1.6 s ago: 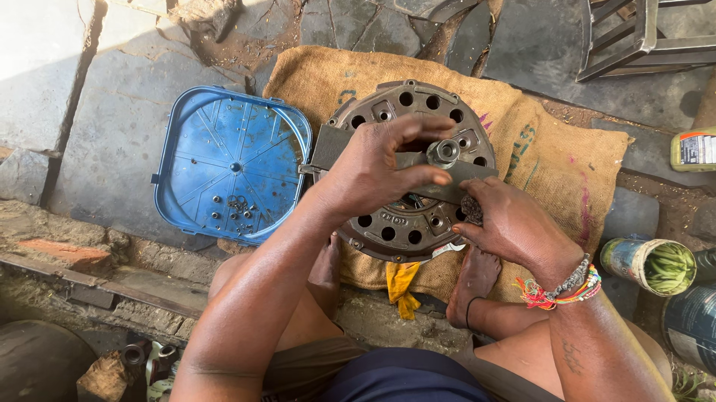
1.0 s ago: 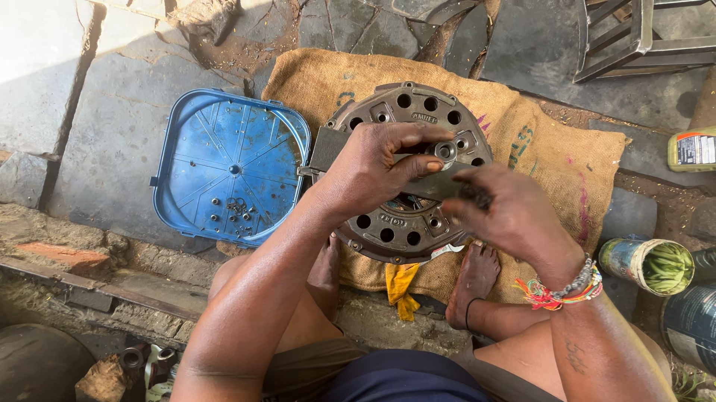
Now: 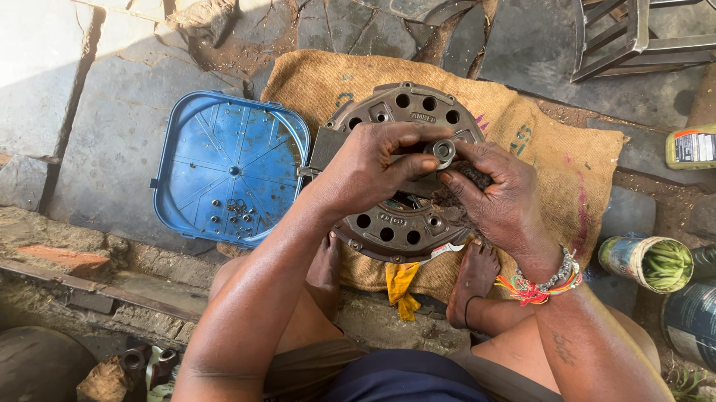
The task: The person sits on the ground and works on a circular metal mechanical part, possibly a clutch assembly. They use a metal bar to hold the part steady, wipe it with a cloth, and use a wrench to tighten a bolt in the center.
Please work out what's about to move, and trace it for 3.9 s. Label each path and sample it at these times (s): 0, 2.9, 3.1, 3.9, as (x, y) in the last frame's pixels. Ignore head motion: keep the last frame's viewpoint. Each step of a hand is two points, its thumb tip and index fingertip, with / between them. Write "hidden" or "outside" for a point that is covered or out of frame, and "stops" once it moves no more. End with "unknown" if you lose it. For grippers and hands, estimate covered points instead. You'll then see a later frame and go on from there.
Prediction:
yellow cloth: (399, 287) (452, 255) (409, 237) (452, 177)
brown burlap rag: (468, 184) hidden hidden (445, 290)
right hand: (445, 179)/(451, 147) (477, 227)/(485, 226) (469, 208)/(471, 204) (436, 175)/(449, 141)

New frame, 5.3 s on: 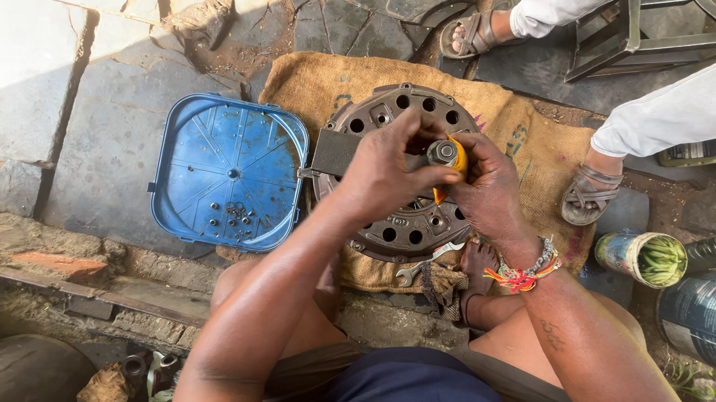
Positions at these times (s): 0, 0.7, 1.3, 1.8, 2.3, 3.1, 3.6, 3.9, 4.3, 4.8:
yellow cloth: (454, 163) (455, 162) (458, 163) (458, 164) (458, 163) (460, 164) (470, 158) (471, 159) (432, 198) (426, 198)
right hand: (436, 173)/(444, 141) (438, 173)/(444, 141) (438, 173)/(445, 141) (438, 174)/(445, 143) (437, 174)/(445, 141) (442, 174)/(447, 142) (463, 161)/(469, 141) (455, 167)/(471, 145) (419, 184)/(429, 150) (427, 178)/(424, 153)

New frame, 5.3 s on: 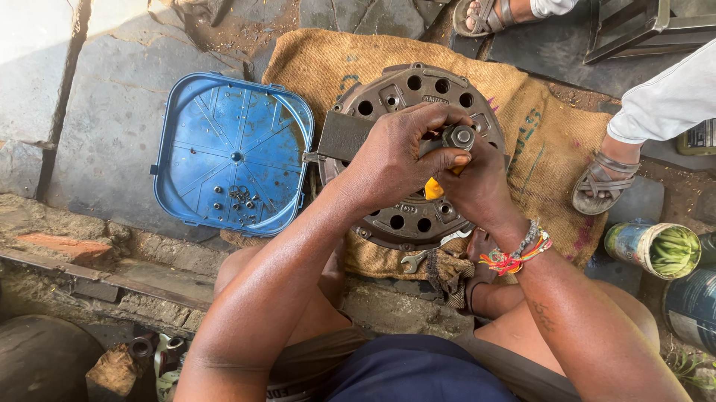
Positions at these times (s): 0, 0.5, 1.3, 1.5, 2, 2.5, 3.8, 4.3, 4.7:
yellow cloth: (434, 188) (441, 186) (454, 184) (452, 184) (445, 199) (443, 194) (452, 136) (443, 137) (442, 130)
left hand: (463, 162)/(464, 117) (461, 159)/(462, 117) (463, 159)/(465, 119) (458, 156)/(468, 119) (474, 164)/(455, 122) (469, 159)/(468, 121) (445, 173)/(442, 160) stops
right hand: (435, 164)/(435, 141) (442, 170)/(442, 153) (451, 156)/(452, 152) (443, 157)/(450, 146) (437, 166)/(440, 132) (437, 166)/(443, 140) (441, 153)/(452, 127) (445, 158)/(445, 129) (452, 154)/(443, 120)

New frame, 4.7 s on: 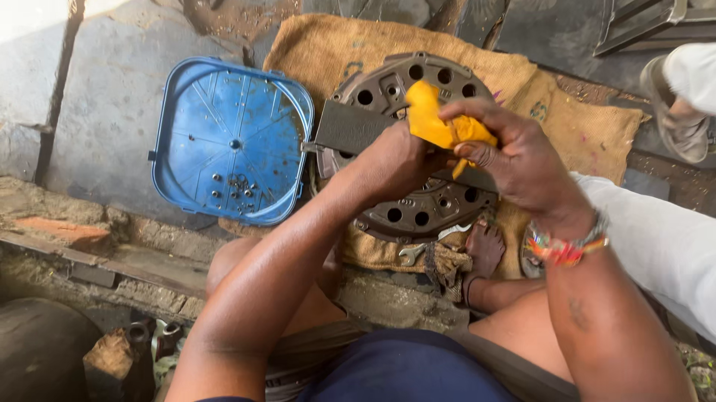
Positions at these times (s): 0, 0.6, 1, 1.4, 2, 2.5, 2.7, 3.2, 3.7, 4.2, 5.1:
yellow cloth: (443, 123) (445, 130) (446, 126) (442, 130) (527, 141) (473, 248) (434, 233) (391, 365) (378, 326) (382, 312) (388, 324)
large silver open-end wrench: (433, 240) (433, 240) (433, 240) (433, 240) (433, 240) (433, 240) (433, 240) (433, 240) (425, 240) (420, 254) (401, 305)
left hand: (447, 163)/(447, 149) (443, 164)/(442, 152) (438, 164)/(434, 150) (446, 162)/(448, 152) (425, 192)/(413, 172) (474, 237)/(488, 211) (436, 223)/(437, 196) (401, 357)/(401, 326) (394, 335)/(388, 300) (400, 328)/(395, 291) (392, 316)/(397, 305)
right hand: (453, 148)/(444, 113) (450, 148)/(448, 114) (442, 142)/(453, 117) (451, 146)/(444, 115) (583, 121)/(554, 104) (570, 322)/(517, 251) outside (476, 262)/(460, 256) (397, 258)/(396, 256) (389, 252)/(390, 240) (395, 329)/(403, 290)

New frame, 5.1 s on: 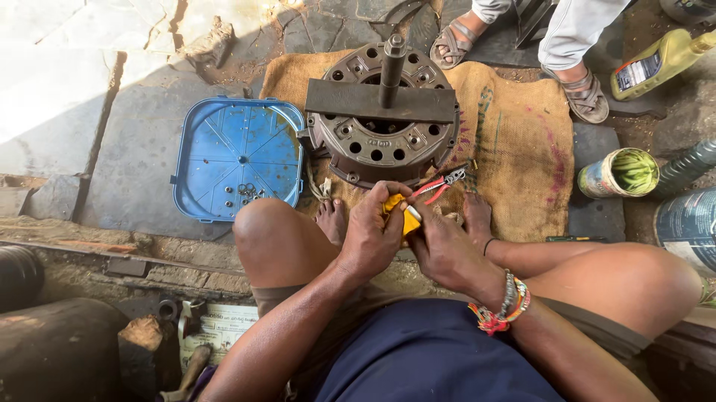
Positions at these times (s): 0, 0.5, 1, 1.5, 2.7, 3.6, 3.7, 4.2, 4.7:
yellow cloth: (402, 213) (379, 180) (295, 174) (319, 91) hidden (413, 115) (412, 110) (425, 231) (417, 227)
brown burlap rag: (457, 228) (457, 228) (457, 228) (457, 228) (426, 199) (448, 50) (446, 66) (458, 189) (451, 160)
large silver open-end wrench: (414, 213) (410, 207) (547, 71) (602, 14) (609, 76) (627, 60) (631, 61) (609, 65) (612, 67)
left hand: (403, 204)/(406, 194) (382, 180)/(380, 145) (293, 159)/(271, 142) (321, 75)/(310, 51) (403, 223)/(423, 209) (431, 103)/(434, 79) (433, 100)/(427, 81) (453, 214)/(442, 199) (442, 207)/(430, 183)
right hand: (413, 236)/(413, 199) (423, 232)/(404, 228) (597, 20)/(539, 83) (648, 9)/(576, 35) (688, 57)/(617, 76) (686, 51)/(617, 67) (693, 48)/(624, 63) (685, 38)/(627, 57) (680, 25)/(630, 51)

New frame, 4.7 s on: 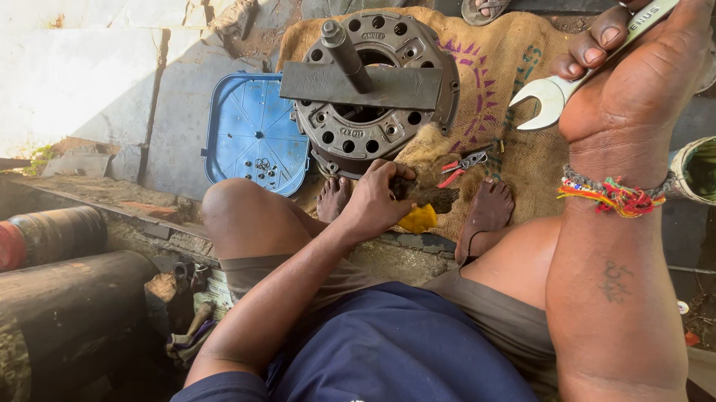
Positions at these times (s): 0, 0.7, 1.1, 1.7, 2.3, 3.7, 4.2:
brown burlap rag: (423, 156) (340, 137) (305, 119) (263, 87) (305, 86) stops
large silver open-end wrench: (610, 54) (567, 47) (529, 28) (454, 90) (440, 87) (467, 87) (381, 121)
steel hex nut: (331, 31) (331, 31) (331, 31) (331, 31) (367, 39) (419, 49) (407, 44)
left hand: (413, 204)/(406, 178) (350, 122)/(341, 122) (314, 86)/(303, 74) (344, 88)/(342, 45) (409, 86)/(412, 71) (417, 75)/(419, 63) (417, 82)/(418, 66)
right hand: outside/(637, 33) (621, 1)/(577, 33) outside/(522, 34) (432, 72)/(436, 98) (422, 72)/(420, 91) (441, 79)/(456, 89) (386, 75)/(377, 95)

